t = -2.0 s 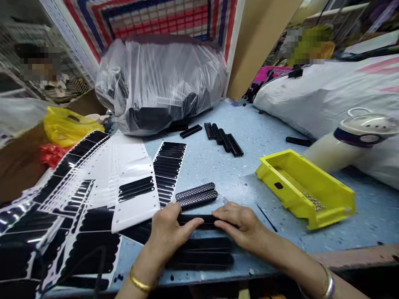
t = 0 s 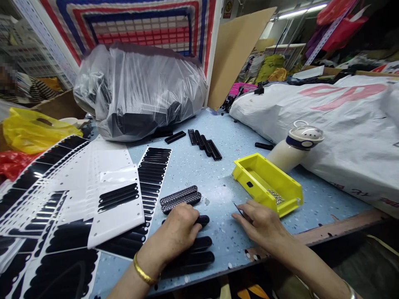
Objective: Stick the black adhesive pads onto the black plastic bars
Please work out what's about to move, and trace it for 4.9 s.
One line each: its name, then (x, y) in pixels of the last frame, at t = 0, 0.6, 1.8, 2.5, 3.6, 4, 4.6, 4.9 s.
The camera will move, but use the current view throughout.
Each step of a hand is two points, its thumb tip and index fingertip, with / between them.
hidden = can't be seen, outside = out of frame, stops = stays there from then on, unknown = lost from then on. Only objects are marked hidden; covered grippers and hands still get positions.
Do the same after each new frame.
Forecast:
black plastic bar with pad: (192, 222) (189, 224) (189, 223) (190, 223) (190, 222) (182, 226) stops
thin black pick tool: (242, 213) (220, 225) (214, 226) (229, 206) (233, 207) stops
left hand: (197, 226)/(195, 229) (197, 228)/(198, 229) (197, 228)/(199, 228) (198, 227)/(195, 232) (197, 227)/(197, 228) (160, 217)/(164, 220) (162, 220)/(167, 229) (162, 220)/(167, 227)
right hand: (235, 212)/(237, 217) (223, 224)/(214, 221) (210, 221)/(210, 235) (229, 206)/(222, 205) (201, 216)/(206, 228) (201, 217)/(207, 227) (203, 216)/(209, 224) (202, 216)/(210, 224)

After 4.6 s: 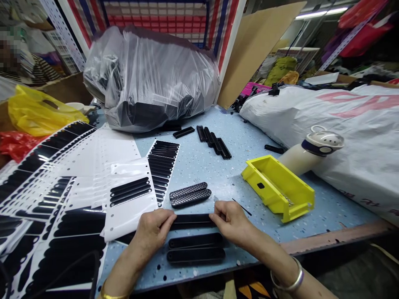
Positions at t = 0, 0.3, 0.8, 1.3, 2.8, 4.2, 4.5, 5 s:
white backing sheet with a few black pads: (130, 194) (130, 194) (130, 194) (130, 194) (130, 194) (134, 197) (128, 204) (109, 218)
left hand: (173, 215)/(177, 223) (173, 214)/(177, 221) (172, 215)/(176, 222) (172, 214)/(176, 221) (182, 209)/(177, 216) (110, 235)/(129, 209) (116, 247)/(121, 221) (81, 242)/(90, 238)
right hand: (212, 213)/(219, 222) (212, 213)/(220, 222) (214, 207)/(227, 220) (200, 211)/(212, 219) (204, 204)/(211, 218) (170, 205)/(163, 197) (157, 212)/(134, 213) (165, 216)/(145, 218)

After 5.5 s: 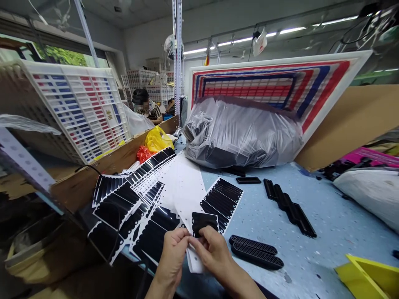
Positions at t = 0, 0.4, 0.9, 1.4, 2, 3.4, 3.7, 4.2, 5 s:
black lattice plastic bar: (257, 256) (257, 256) (257, 256) (257, 256) (257, 256) (255, 268) (253, 268) (252, 268) (251, 269)
black adhesive pad: (203, 233) (216, 232) (309, 291) (270, 292) (266, 286) (257, 265) (254, 265) (252, 264) (250, 265)
white backing sheet with a few black pads: (201, 226) (202, 227) (183, 205) stops
left hand: (196, 237)/(196, 241) (188, 221)/(189, 228) (199, 220)/(195, 216) (250, 269)/(239, 256) (259, 273)/(249, 262) (235, 262)/(238, 254) stops
right hand: (191, 236)/(196, 242) (220, 228)/(218, 235) outside/(304, 291) outside (269, 289)/(261, 286) (279, 279)/(269, 274) (270, 275)/(262, 273) (267, 276)/(262, 276) (266, 277)/(262, 278)

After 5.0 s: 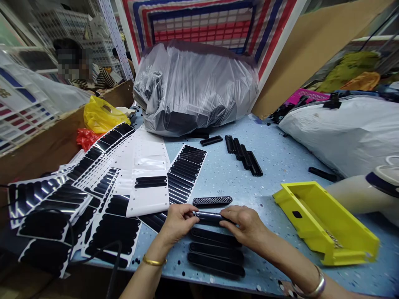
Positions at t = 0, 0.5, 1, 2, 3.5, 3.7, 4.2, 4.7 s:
left hand: (197, 219)/(201, 213) (198, 218)/(201, 213) (197, 211)/(199, 216) (200, 211)/(200, 217) (202, 212)/(201, 215) (201, 212)/(201, 215) (202, 212)/(201, 216) (195, 210)/(198, 211)
right hand: (223, 221)/(220, 223) (222, 221)/(219, 223) (222, 221)/(219, 223) (221, 222)/(217, 220) (224, 221)/(216, 217) (226, 220)/(215, 218) (240, 208)/(229, 205) (267, 228)/(265, 227)

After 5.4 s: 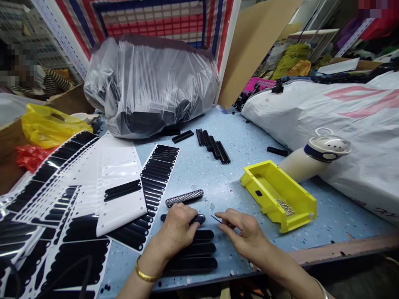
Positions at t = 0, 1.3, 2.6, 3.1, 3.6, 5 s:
thin black pick tool: (222, 222) (212, 221) (220, 216) (235, 206) stops
left hand: (197, 224)/(195, 225) (198, 223)/(200, 225) (199, 224)/(199, 227) (199, 222)/(200, 225) (198, 223)/(198, 227) (171, 221)/(181, 223)
right hand: (221, 222)/(213, 221) (210, 218)/(209, 229) (215, 213)/(217, 222) (240, 202)/(234, 204) (201, 218)/(204, 225) (200, 214)/(206, 221)

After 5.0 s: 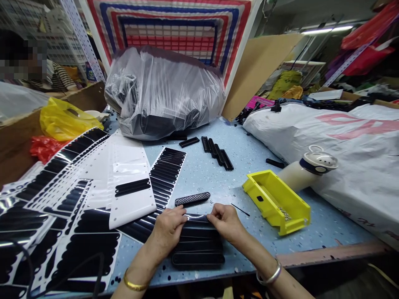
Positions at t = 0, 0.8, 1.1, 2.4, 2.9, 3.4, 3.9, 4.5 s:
black lattice plastic bar: (196, 223) (195, 221) (194, 222) hidden hidden (194, 229) (187, 226) (189, 223)
black adhesive pad: (196, 218) (196, 218) (194, 217) hidden hidden (193, 227) (187, 225) (189, 222)
right hand: (208, 215)/(213, 221) (212, 205)/(213, 219) (200, 212)/(212, 223) unknown

